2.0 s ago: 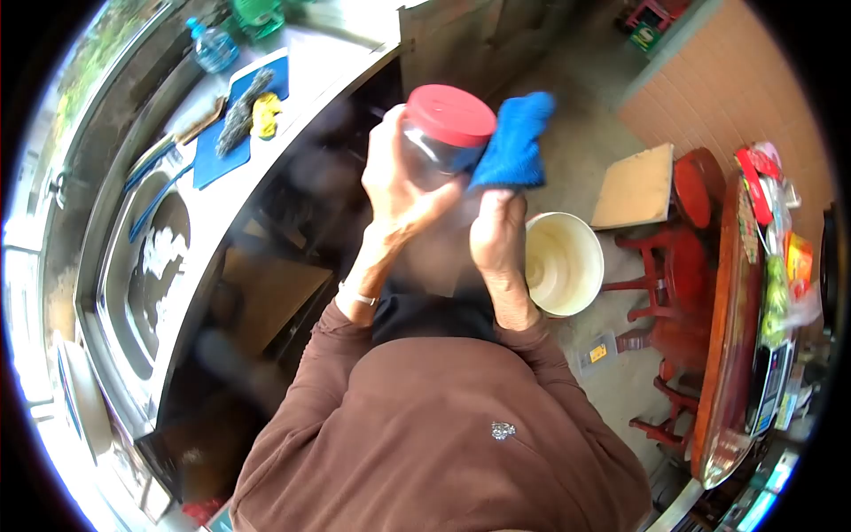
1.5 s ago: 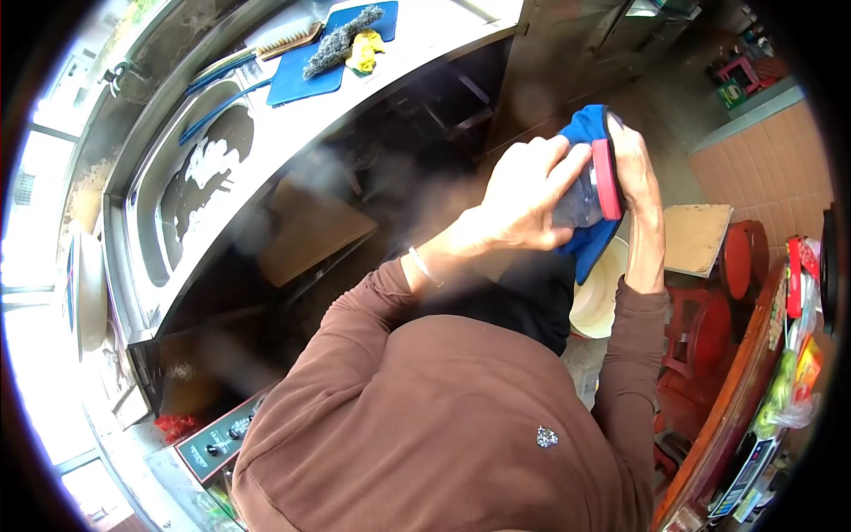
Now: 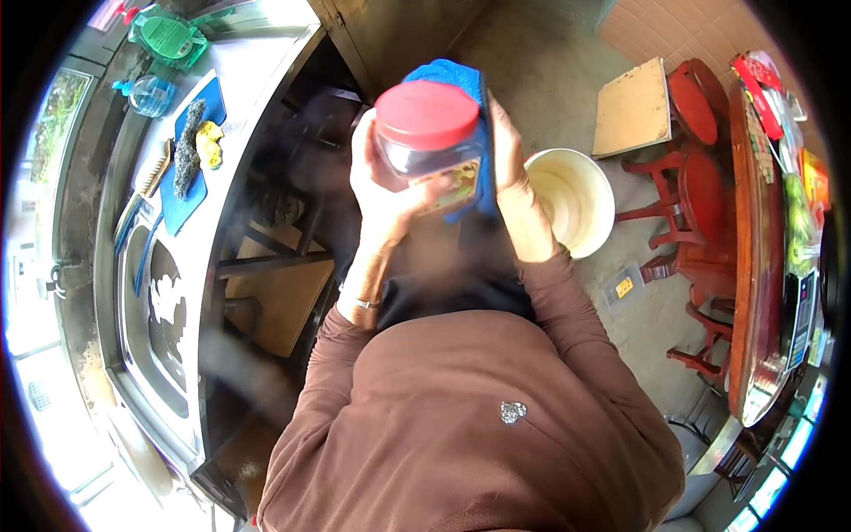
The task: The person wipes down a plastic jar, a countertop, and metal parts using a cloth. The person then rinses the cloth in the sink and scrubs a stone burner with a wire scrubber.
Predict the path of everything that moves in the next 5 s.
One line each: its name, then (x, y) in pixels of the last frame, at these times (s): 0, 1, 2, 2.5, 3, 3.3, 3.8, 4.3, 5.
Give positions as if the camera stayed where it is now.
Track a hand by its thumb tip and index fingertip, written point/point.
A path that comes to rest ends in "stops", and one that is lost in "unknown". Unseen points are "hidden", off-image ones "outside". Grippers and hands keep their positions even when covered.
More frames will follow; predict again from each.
clear plastic jar with red lid: (428, 144) (399, 137) (392, 151) (404, 147) (379, 160) (390, 151) (409, 145) (374, 116) (357, 117)
blue and grey cloth: (465, 100) (462, 101) (444, 97) (468, 94) (427, 102) (429, 106) (446, 60) (444, 118) (419, 131)
left hand: (450, 178)/(387, 106) (380, 140)/(358, 106) (362, 157)/(367, 113) (333, 145)/(361, 125) (394, 185)/(367, 133) (375, 164)/(378, 134) (392, 144)/(386, 124) (367, 136)/(356, 116) (356, 157)/(344, 110)
right hand: (490, 89)/(442, 80) (444, 97)/(434, 62) (417, 107)/(418, 86) (473, 95)/(439, 80) (415, 130)/(403, 91) (410, 136)/(405, 110) (432, 60)/(420, 69) (427, 126)/(417, 123) (375, 176)/(388, 117)

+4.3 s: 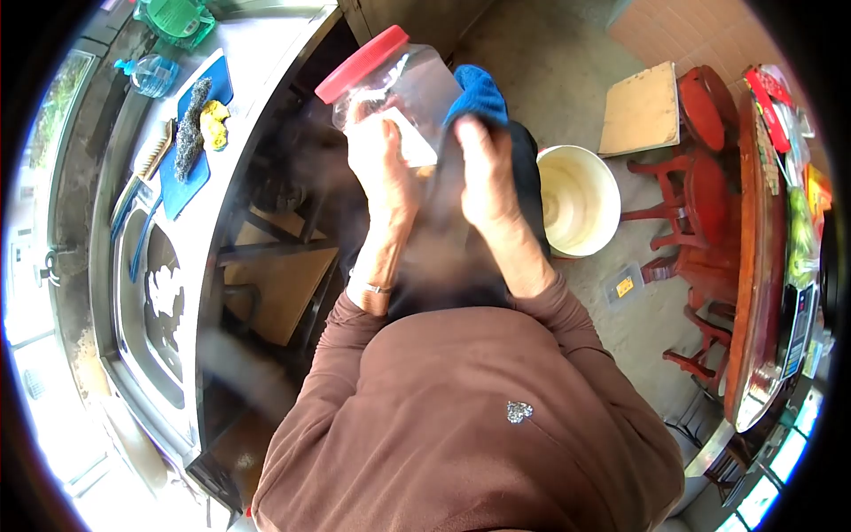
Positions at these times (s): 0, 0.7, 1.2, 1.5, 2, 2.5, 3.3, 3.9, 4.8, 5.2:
clear plastic jar with red lid: (395, 100) (385, 97) (415, 148) (435, 154) (401, 108) (416, 129) (448, 124) (414, 120) (401, 73) (448, 97)
blue and grey cloth: (473, 106) (453, 117) (472, 96) (483, 80) (470, 158) (486, 109) (504, 91) (487, 86) (481, 103) (465, 187)
left hand: (388, 120)/(374, 99) (385, 139)/(367, 91) (357, 159)/(409, 109) (355, 151)/(412, 108) (417, 151)/(376, 105) (428, 163)/(395, 101) (478, 168)/(420, 81) (365, 139)/(395, 106) (420, 102)/(381, 74) (445, 195)/(360, 26)
right hand: (457, 113)/(444, 109) (403, 161)/(420, 100) (448, 93)/(435, 63) (480, 73)/(460, 67) (432, 179)/(445, 154) (449, 132)/(454, 78) (492, 99)/(483, 60) (472, 103)/(460, 69) (499, 80)/(473, 62) (518, 84)/(470, 79)

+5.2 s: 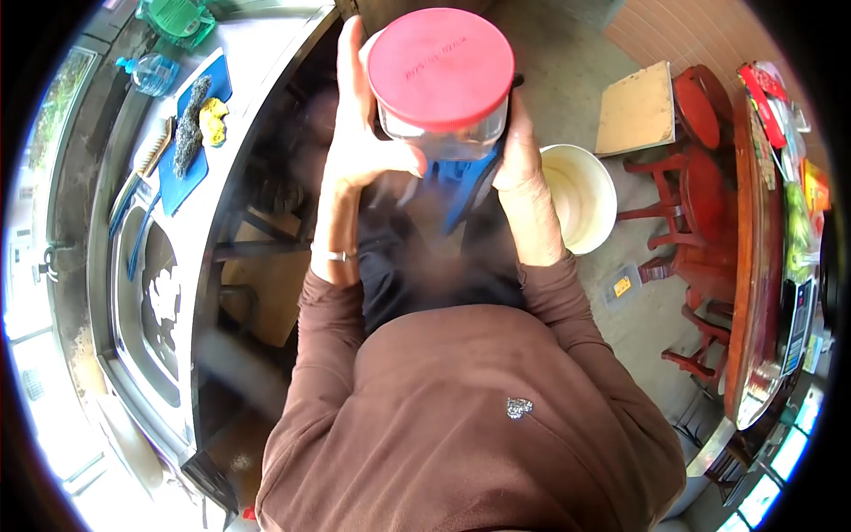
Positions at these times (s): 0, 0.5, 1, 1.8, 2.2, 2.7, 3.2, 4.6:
clear plastic jar with red lid: (441, 90) (400, 76) (432, 75) (397, 73) (426, 104) (409, 105) (410, 120) (352, 92)
blue and grey cloth: (459, 180) (464, 145) (486, 130) (454, 76) (488, 62) (432, 7) (423, 21) (420, 40)
left hand: (437, 181)/(356, 22) (410, 84)/(366, 58) (422, 127)/(378, 33) (404, 70)/(354, 49) (425, 104)/(376, 68) (390, 119)/(356, 54) (382, 160)/(342, 54) (368, 109)/(287, 57)
right hand: (510, 79)/(464, 74) (480, 86)/(452, 99) (533, 80)/(473, 63) (418, 92)/(468, 47) (499, 42)/(474, 46) outside/(410, 11) (418, 53)/(416, 28) (410, 53)/(393, 48)

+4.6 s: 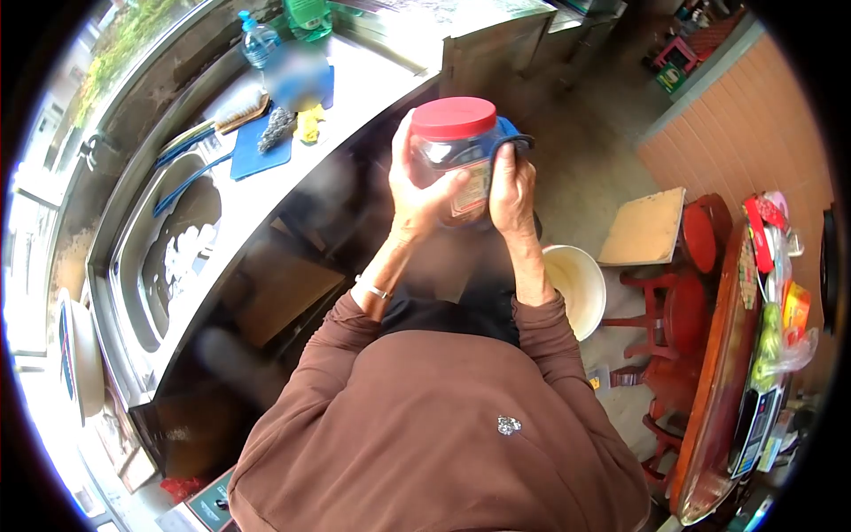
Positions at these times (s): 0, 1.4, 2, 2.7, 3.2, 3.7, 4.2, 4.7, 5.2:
clear plastic jar with red lid: (453, 157) (480, 199) (487, 189) (468, 136) (347, 1) (331, 20) (327, 22) stops
blue and grey cloth: (508, 138) (509, 150) (513, 155) (520, 173) (489, 204) (449, 196) (131, 209) (183, 279) (181, 273)
left hand: (468, 176)/(419, 109) (486, 227)/(480, 145) (509, 221)/(486, 124) (488, 143)/(443, 94) (360, 2)/outside (341, 16)/(307, 2) (197, 264)/(202, 178) (178, 297)/(150, 265) (187, 294)/(187, 288)
right hand: (501, 146)/(486, 135) (512, 156)/(501, 139) (496, 136)/(476, 139) (501, 169)/(496, 162) (502, 177)/(493, 177) (446, 180)/(443, 178) (71, 105)/(62, 119) (182, 227)/(193, 217) (211, 249)/(210, 243)

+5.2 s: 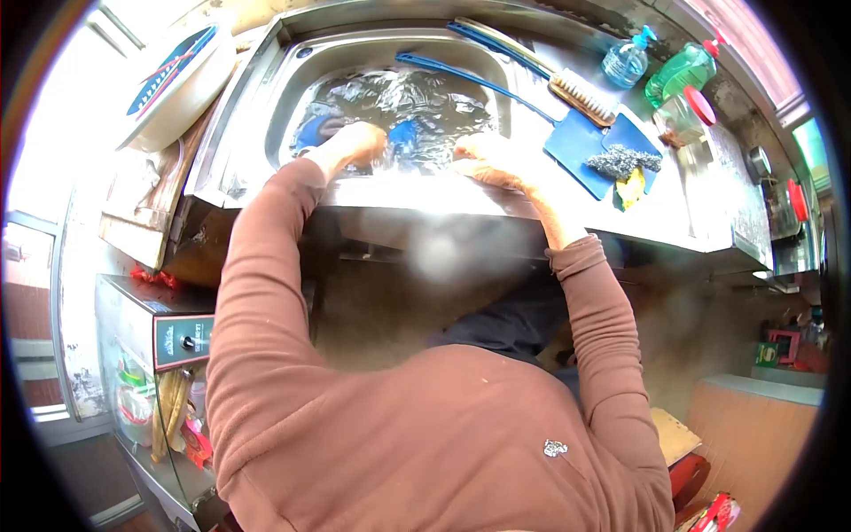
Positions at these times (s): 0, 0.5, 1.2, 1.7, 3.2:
blue and grey cloth: (386, 136) (402, 105) (408, 88) (409, 85) (443, 63)
left hand: (357, 150)/(361, 145) (358, 77)/(357, 49) (400, 51)/(402, 51) (433, 49)/(432, 44) (468, 33)/(445, 60)
right hand: (463, 167)/(463, 158) (399, 63)/(395, 44) (429, 105)/(435, 99) (438, 65)/(427, 83) (401, 144)/(408, 142)

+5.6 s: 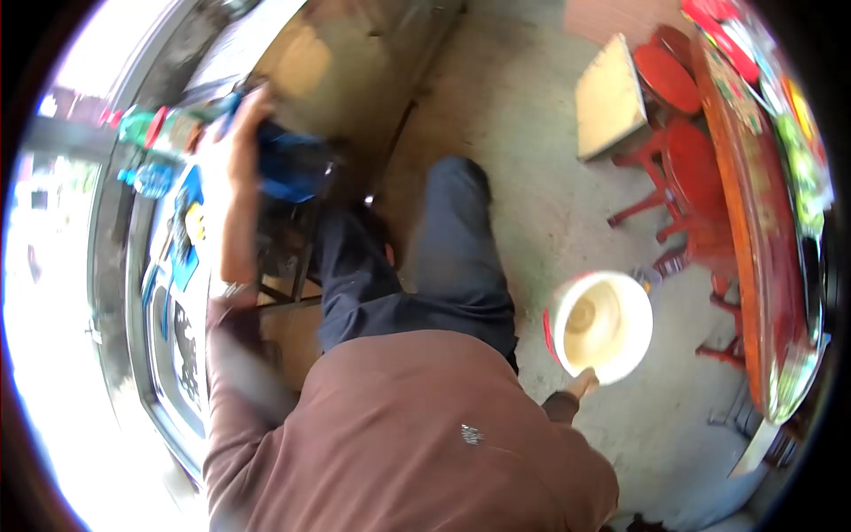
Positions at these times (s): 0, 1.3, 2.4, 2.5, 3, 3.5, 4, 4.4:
blue and grey cloth: (282, 157) (521, 150) (490, 72) (482, 74) (487, 85) (484, 87) (485, 93) (473, 12)
white plastic bucket: (600, 327) (593, 170) hidden hidden hidden hidden hidden hidden
red round wooden stool: hidden (463, 311) (478, 92) (474, 90) (465, 94) (492, 84) (484, 89) (494, 108)
left hand: (257, 101)/(259, 97) (486, 278)/(469, 291) (470, 74)/(466, 74) (469, 69)/(466, 71) (454, 69)/(455, 79) (453, 69)/(456, 79) (458, 77)/(460, 85) (467, 104)/(464, 107)
right hand: (583, 367)/(586, 369) (518, 148)/(523, 143) (501, 82)/(504, 68) (495, 86)/(495, 68) (498, 92)/(494, 74) (498, 93)/(496, 76) (497, 96)/(498, 86) (463, 12)/(469, 13)

